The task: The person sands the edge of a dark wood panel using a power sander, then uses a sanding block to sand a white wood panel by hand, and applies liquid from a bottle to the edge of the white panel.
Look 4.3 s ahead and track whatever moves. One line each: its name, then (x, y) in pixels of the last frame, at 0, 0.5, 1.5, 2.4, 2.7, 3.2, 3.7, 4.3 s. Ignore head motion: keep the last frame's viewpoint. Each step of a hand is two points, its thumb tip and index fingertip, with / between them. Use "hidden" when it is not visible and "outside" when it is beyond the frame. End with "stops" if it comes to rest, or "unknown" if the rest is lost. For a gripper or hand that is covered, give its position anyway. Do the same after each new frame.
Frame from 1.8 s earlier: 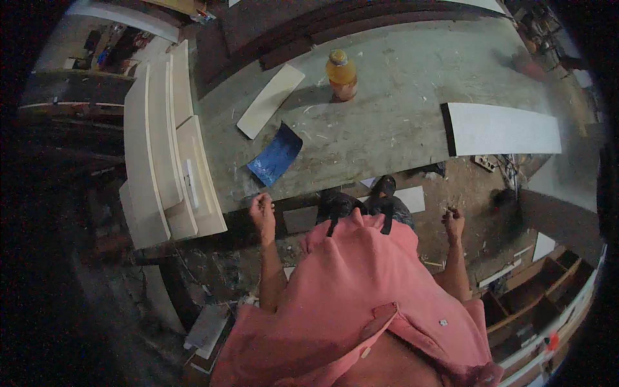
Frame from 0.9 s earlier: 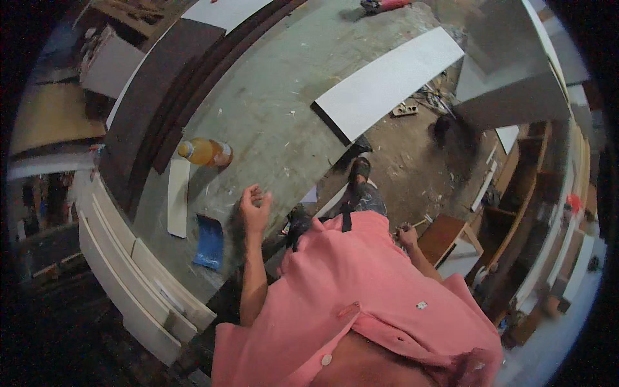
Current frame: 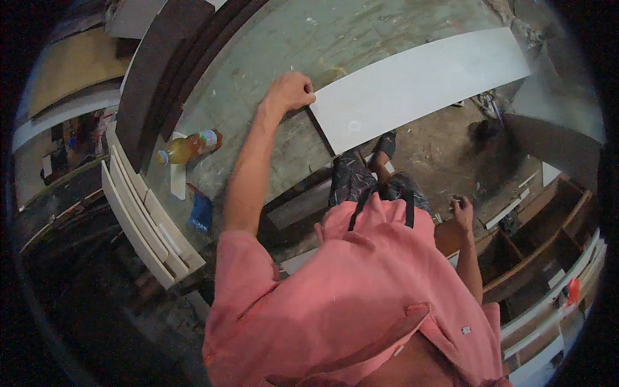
dark wood panel with white back: (421, 80) (425, 82) (422, 80) (459, 71) (464, 71) (460, 73) (448, 35) (447, 27)
left hand: (310, 97)/(308, 94) (308, 88)/(302, 87) (308, 94)/(308, 94) (455, 63)/(452, 43) (464, 83)/(457, 54) (434, 118)/(435, 88) (424, 46)/(416, 30) (332, 30)/(319, 37)
right hand: (454, 199)/(454, 196) (448, 205)/(448, 202) (450, 169)/(451, 166) (505, 95)/(498, 93) (505, 87)/(496, 84) (510, 89)/(500, 82) (525, 45)/(524, 36) (504, 13)/(494, 10)

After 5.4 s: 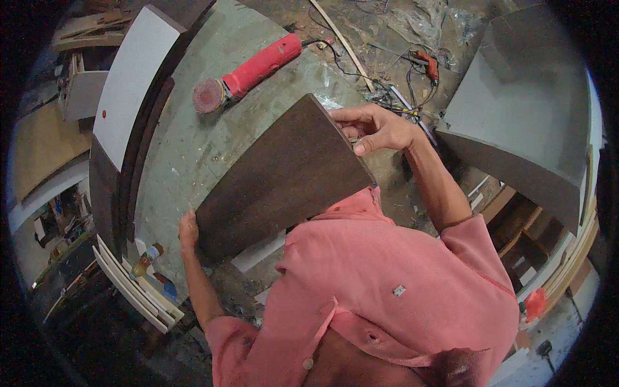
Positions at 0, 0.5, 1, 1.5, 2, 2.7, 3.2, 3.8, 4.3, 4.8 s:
dark wood panel with white back: (280, 179) (279, 180) (290, 193) (295, 192) (252, 188) (261, 172) (279, 171) (260, 185) stops
red power sander: (253, 71) (253, 71) (253, 71) (253, 71) (253, 71) (252, 59) (446, 157) (410, 256) (400, 252) (365, 256)
left hand: (191, 210)/(193, 218) (191, 210)/(196, 213) (296, 146)/(282, 121) (327, 114)/(318, 102) (291, 159)/(276, 140) (199, 244)/(192, 246) (218, 252)/(210, 252) (403, 303)/(400, 275) (388, 286)/(377, 272) (352, 281)/(344, 263)
right hand: (355, 155)/(323, 121) (360, 166)/(325, 120) (351, 149)/(328, 126) (349, 139)/(328, 127) (348, 114)/(341, 96) (268, 60)/(249, 44) (446, 164)/(443, 148) (414, 273)/(400, 240) (398, 243)/(400, 240) (374, 238)/(371, 236)

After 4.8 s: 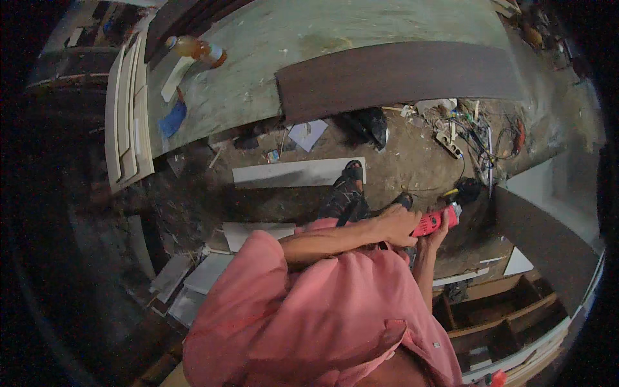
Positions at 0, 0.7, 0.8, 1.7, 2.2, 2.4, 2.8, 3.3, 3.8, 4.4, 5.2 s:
red power sander: (435, 221) (435, 207) (438, 215) (417, 212) (428, 208) (430, 208) (436, 206) (400, 177) (318, 169) (315, 166) (347, 160)
left hand: (413, 239)/(412, 215) (404, 233)/(410, 212) (389, 212)/(395, 187) (359, 153)/(355, 134) (393, 239)/(398, 216) (395, 236)/(402, 216) (396, 242)/(407, 224) (218, 127)/(216, 118) (280, 65)/(276, 50) (294, 64)/(295, 55) (292, 63)/(292, 54)
right hand: (447, 211)/(441, 209) (449, 197)/(440, 189) (451, 207)/(444, 199) (422, 206)/(427, 199) (438, 200)/(433, 194) (438, 201)/(435, 195) (439, 197)/(460, 192) (387, 198)/(417, 168) (324, 197)/(326, 160) (319, 193)/(322, 155) (347, 189)/(362, 149)

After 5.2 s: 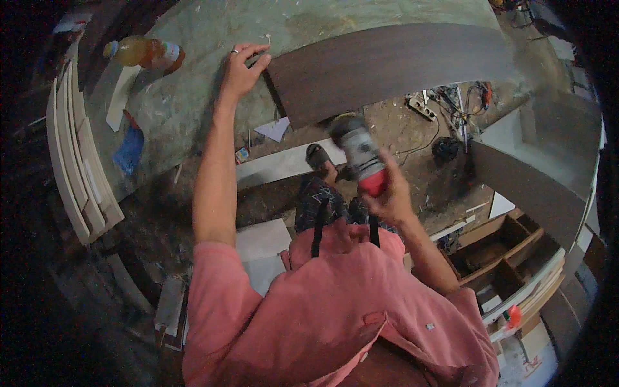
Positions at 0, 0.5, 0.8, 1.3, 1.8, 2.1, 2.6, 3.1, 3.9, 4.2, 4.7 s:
dark wood panel with white back: (392, 62) (389, 62) (386, 62) (394, 59) (398, 62) (403, 58) (408, 56) (410, 56) (395, 59) (401, 59) (425, 52)
red power sander: (364, 163) (349, 158) (428, 140) (370, 158) (429, 130) (484, 122) (413, 137) (479, 121) (413, 133) (432, 127) (494, 105)
left hand: (268, 57)/(266, 46) (266, 57)/(264, 46) (261, 58)/(259, 47) (321, 45)/(314, 37) (310, 47)/(305, 41) (316, 46)/(311, 40) (381, 27)/(377, 23) (381, 27)/(377, 24) (386, 26)/(379, 23) (381, 26)/(375, 23) (363, 31)/(360, 27)
right hand: (367, 192)/(380, 149) (351, 189)/(364, 143) (417, 160)/(445, 123) (373, 187)/(383, 142) (428, 158)/(445, 120) (472, 139)/(495, 111) (422, 172)/(426, 126) (472, 139)/(490, 108) (419, 166)/(425, 122) (434, 157)/(445, 115) (492, 127)/(503, 98)

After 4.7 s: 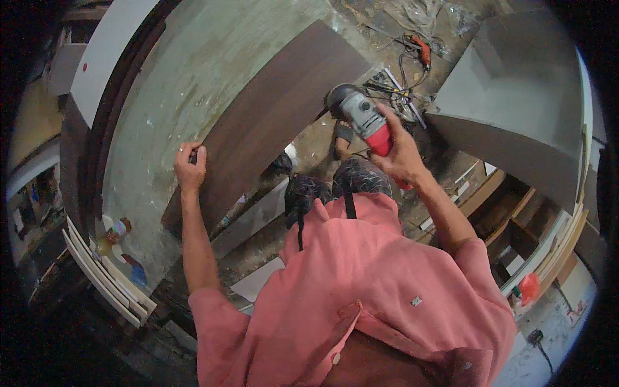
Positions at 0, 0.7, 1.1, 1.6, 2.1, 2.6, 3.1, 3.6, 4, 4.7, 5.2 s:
dark wood panel with white back: (266, 116) (276, 119) (276, 114) (275, 114) (274, 116) (267, 130) (256, 139) (255, 144) (237, 150) (228, 174) (248, 150)
red power sander: (368, 124) (388, 140) (360, 154) (390, 123) (402, 124) (360, 152) (269, 224) (360, 197) (422, 180) (320, 244) (383, 258)
left hand: (202, 147)/(200, 143) (256, 104)/(243, 93) (254, 108)/(241, 97) (252, 109)/(240, 99) (251, 111)/(241, 99) (205, 161)/(198, 150) (174, 215)/(165, 206) (257, 187)/(245, 170) (313, 140)/(302, 126) (185, 234)/(166, 226) (205, 216)/(168, 186)
right hand: (377, 152)/(380, 106) (391, 167)/(398, 124) (377, 181)/(369, 139) (398, 153)/(401, 110) (406, 152)/(417, 109) (368, 177)/(372, 134) (295, 238)/(272, 213) (363, 223)/(370, 187) (412, 204)/(435, 166) (324, 261)/(337, 232) (371, 264)/(406, 251)

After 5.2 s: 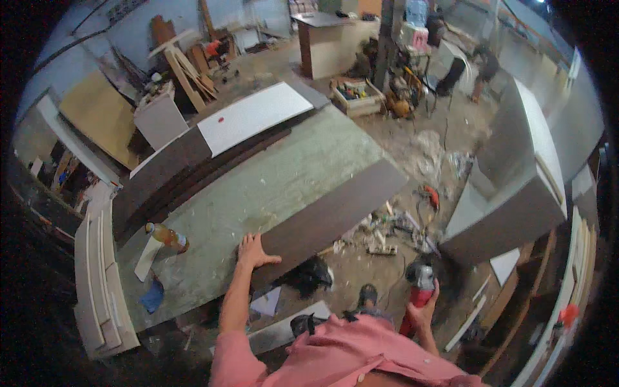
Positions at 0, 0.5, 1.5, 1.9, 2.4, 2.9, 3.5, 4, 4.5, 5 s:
dark wood panel with white back: (329, 218) (332, 229) (343, 191) (355, 195) (354, 195) (354, 194) (358, 190) (359, 190) (356, 192) (365, 184)
red power sander: (420, 292) (439, 275) (434, 266) (397, 289) (371, 290) (403, 290) (418, 286) (418, 290) (413, 300) (419, 300)
left hand: (279, 261)/(256, 231) (284, 263)/(267, 262) (338, 227)/(330, 239) (340, 211)/(328, 199) unknown
right hand: (411, 301)/(436, 278) (433, 288)/(455, 264) (432, 281)/(442, 251) (399, 308)/(404, 280) (374, 310)/(379, 281) (401, 308)/(413, 280) (414, 302)/(430, 277) (410, 305)/(430, 282) (402, 310)/(429, 292) (407, 310)/(435, 294)

